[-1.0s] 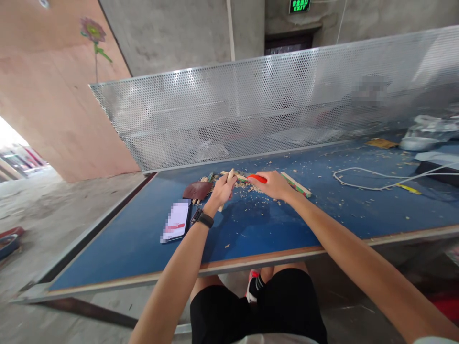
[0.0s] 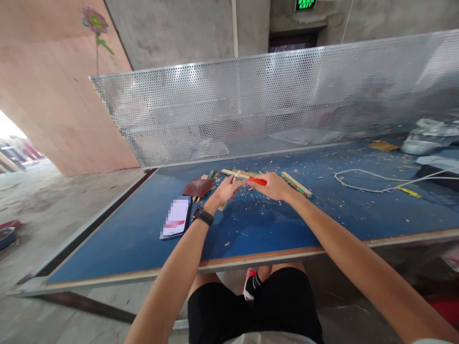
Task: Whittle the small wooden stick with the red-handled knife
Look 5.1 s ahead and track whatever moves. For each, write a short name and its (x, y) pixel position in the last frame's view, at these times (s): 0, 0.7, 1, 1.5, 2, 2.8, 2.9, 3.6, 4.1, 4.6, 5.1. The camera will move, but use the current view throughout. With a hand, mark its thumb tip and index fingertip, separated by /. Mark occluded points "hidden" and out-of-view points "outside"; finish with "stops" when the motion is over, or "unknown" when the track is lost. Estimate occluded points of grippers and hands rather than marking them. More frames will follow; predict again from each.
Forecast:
left hand: (247, 181)/(240, 184) (245, 173)/(235, 186) (247, 176)/(236, 185) (249, 177)/(242, 179) (250, 178)/(241, 185) (242, 174)/(239, 180) (242, 174)/(240, 179) (241, 175)/(237, 180) (243, 174)/(237, 174) (240, 171)/(237, 176) (245, 178)/(239, 180)

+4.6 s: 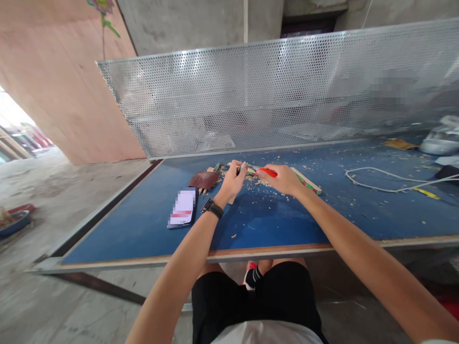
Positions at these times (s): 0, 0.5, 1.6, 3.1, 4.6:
left hand: (248, 165)/(244, 169) (252, 172)/(246, 174) (255, 166)/(243, 176) (256, 171)/(245, 177) (257, 170)/(244, 179)

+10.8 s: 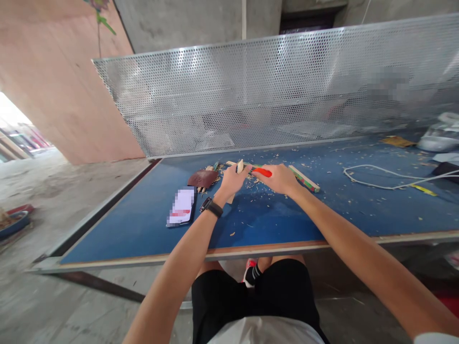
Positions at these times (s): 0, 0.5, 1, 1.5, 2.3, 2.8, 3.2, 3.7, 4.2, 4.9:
left hand: (251, 165)/(243, 175) (244, 164)/(241, 172) (243, 162)/(241, 173) (247, 174)/(243, 177) (253, 169)/(240, 178) (253, 167)/(244, 176) (253, 168)/(247, 174) (252, 169)/(245, 178) (250, 166)/(242, 180) (254, 169)/(239, 178)

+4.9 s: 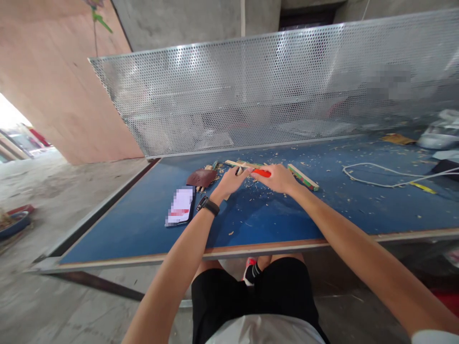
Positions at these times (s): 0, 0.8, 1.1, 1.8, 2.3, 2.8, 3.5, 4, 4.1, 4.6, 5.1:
left hand: (252, 168)/(238, 178) (250, 164)/(242, 177) (254, 167)/(247, 175) (255, 169)/(247, 173) (254, 168)/(245, 173) (251, 162)/(245, 173) (255, 170)/(246, 175) (252, 167)/(241, 177) (251, 167)/(240, 177) (250, 163)/(243, 175) (256, 170)/(247, 174)

